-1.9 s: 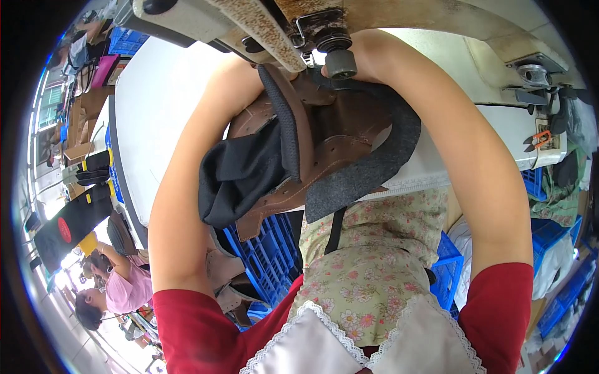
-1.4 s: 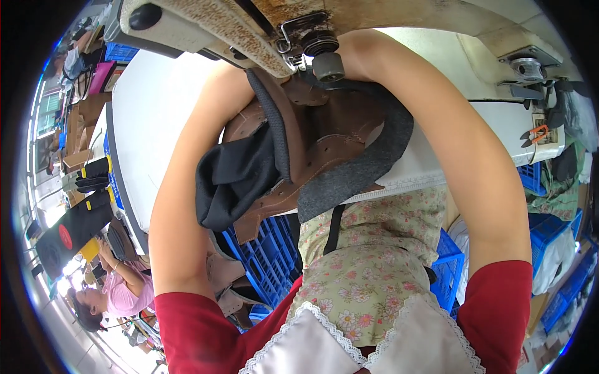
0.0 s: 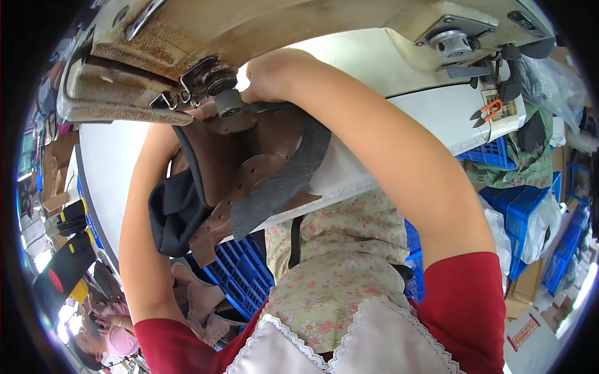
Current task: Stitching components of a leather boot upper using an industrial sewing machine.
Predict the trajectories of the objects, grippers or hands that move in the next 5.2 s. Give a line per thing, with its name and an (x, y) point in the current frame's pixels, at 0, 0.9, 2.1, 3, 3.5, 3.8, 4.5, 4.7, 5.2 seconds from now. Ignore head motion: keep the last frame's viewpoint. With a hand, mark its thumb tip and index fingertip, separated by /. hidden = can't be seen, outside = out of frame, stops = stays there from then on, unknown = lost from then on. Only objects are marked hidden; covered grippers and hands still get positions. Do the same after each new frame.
brown leather boot upper with black lining: (229, 173) (234, 174) (231, 165) (229, 158) (223, 155) (216, 156) (197, 144) (198, 140) (177, 150)
left hand: (200, 144)/(202, 131) (232, 122)/(230, 113) (225, 125)/(220, 103) (223, 110)/(217, 103) (203, 110)/(205, 98) (196, 119)/(198, 106) (180, 102)/(185, 92) (185, 93)/(192, 83) (106, 160)/(103, 159)
right hand: (242, 102)/(260, 92) (242, 104)/(261, 89) (253, 96)/(269, 87) (262, 98)/(274, 74) (262, 95)/(273, 80) (259, 99)/(269, 83) (250, 111)/(266, 102) (252, 111)/(269, 101) (259, 158)/(261, 121)

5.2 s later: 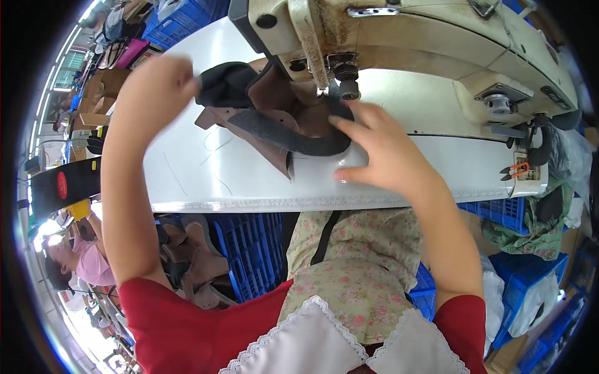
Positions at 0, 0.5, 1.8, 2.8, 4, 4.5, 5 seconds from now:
brown leather boot upper with black lining: (271, 110) (263, 107) (264, 101) (268, 91) (268, 83) (266, 79) (264, 79)
left hand: (198, 89)/(194, 87) (331, 138)/(328, 117) (317, 145)/(334, 125) (307, 135)/(322, 122) (282, 166)/(291, 147) (286, 129)/(314, 112) (288, 128)/(313, 117)
right hand: (339, 145)/(349, 117) (347, 116)/(338, 106) (355, 141)/(341, 120) (348, 145)/(340, 129) (342, 139)/(334, 119) (339, 150)/(325, 134) (335, 152)/(326, 132)

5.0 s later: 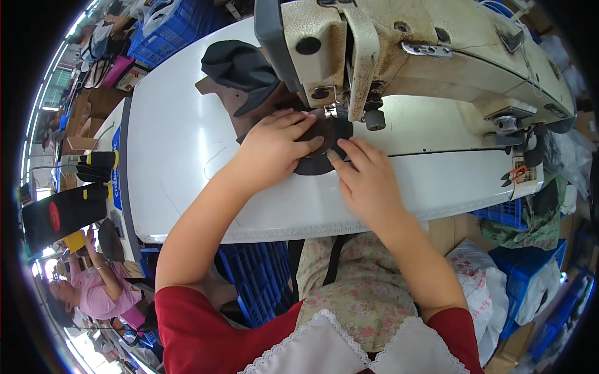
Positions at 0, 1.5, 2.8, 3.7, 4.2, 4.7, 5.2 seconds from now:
brown leather boot upper with black lining: (265, 99) (260, 91) (249, 93) (236, 113) stops
left hand: (293, 152)/(320, 139) (291, 137)/(315, 128) (299, 135)/(312, 128) (307, 133)/(319, 121) (311, 126)/(318, 117) (275, 180)/(279, 164) (272, 150)/(289, 128)
right hand: (344, 174)/(334, 154) (341, 165)/(334, 143) (337, 155)/(338, 133) (343, 146)/(347, 126) (338, 145)/(345, 128) (322, 145)/(321, 130) (322, 145)/(323, 132)

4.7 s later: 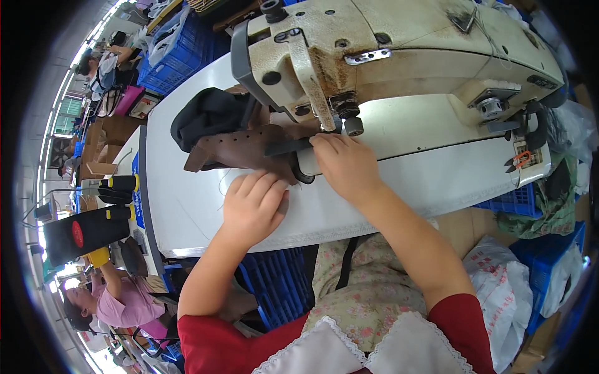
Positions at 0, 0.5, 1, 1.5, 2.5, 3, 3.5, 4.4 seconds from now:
brown leather boot upper with black lining: (239, 138) (239, 138) (239, 136) (243, 144) (253, 159) (258, 162) (266, 166) (277, 176)
left hand: (281, 193)/(282, 177) (277, 166)/(290, 144) (284, 172)/(292, 162) (290, 177)/(294, 165) (316, 183)/(313, 172) (324, 180)/(320, 174) (332, 176)/(329, 167) (277, 122)/(288, 106)
right hand: (321, 156)/(318, 143) (321, 157)/(320, 145) (323, 167)/(320, 153) (328, 164)/(325, 150) (341, 151)/(336, 143) (338, 154)/(331, 143) (342, 143)/(335, 137) (342, 158)/(332, 148)

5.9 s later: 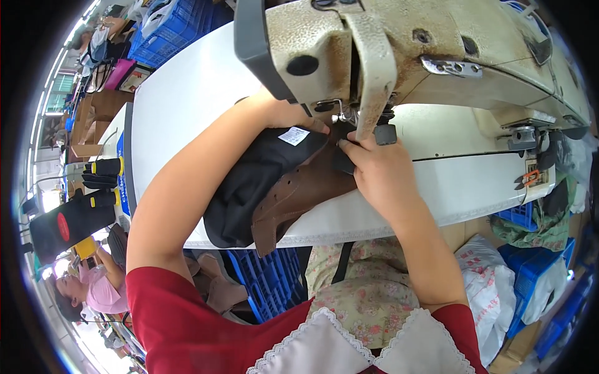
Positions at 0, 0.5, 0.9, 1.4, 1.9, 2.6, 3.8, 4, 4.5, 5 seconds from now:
brown leather boot upper with black lining: (279, 182) (282, 180) (285, 179) (288, 179) (294, 173) (287, 167) (254, 142) (247, 144) (270, 145) (276, 154)
left hand: (320, 132)/(333, 102) (322, 125)/(322, 77) (322, 128)/(321, 84) (325, 122)/(318, 72) (318, 105)/(310, 62) (239, 140)/(234, 139) (317, 166)/(319, 137) (325, 175)/(335, 141) (330, 165)/(326, 136) (339, 167)/(329, 139)
right hand: (359, 163)/(345, 147) (363, 152)/(348, 138) (362, 157)/(347, 145) (364, 152)/(350, 141) (370, 138)/(356, 129) (367, 132)/(354, 125) (354, 145)/(350, 110) (351, 147)/(348, 117) (363, 159)/(356, 115) (380, 149)/(376, 129)

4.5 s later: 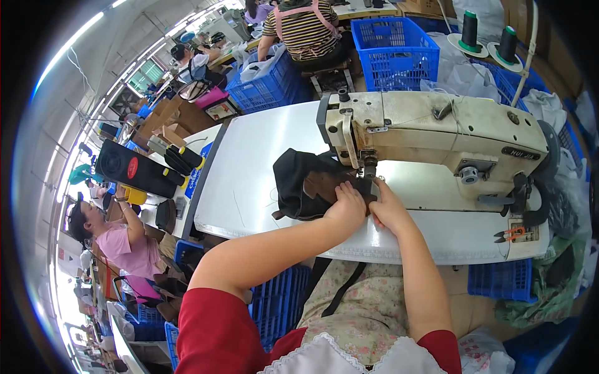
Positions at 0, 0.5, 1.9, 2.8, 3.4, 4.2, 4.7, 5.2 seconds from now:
brown leather boot upper with black lining: (316, 185) (318, 193) (314, 198) (314, 193) stops
left hand: (351, 210)/(353, 189) (357, 214)/(354, 194) (348, 217)/(355, 198) (346, 217)/(353, 200) (346, 219)/(356, 203) (348, 221)/(359, 204) stops
right hand: (372, 207)/(375, 182) (384, 202)/(384, 189) (370, 203)/(370, 196) (373, 202)/(368, 191) (372, 198)/(368, 190) (374, 200)/(369, 193) stops

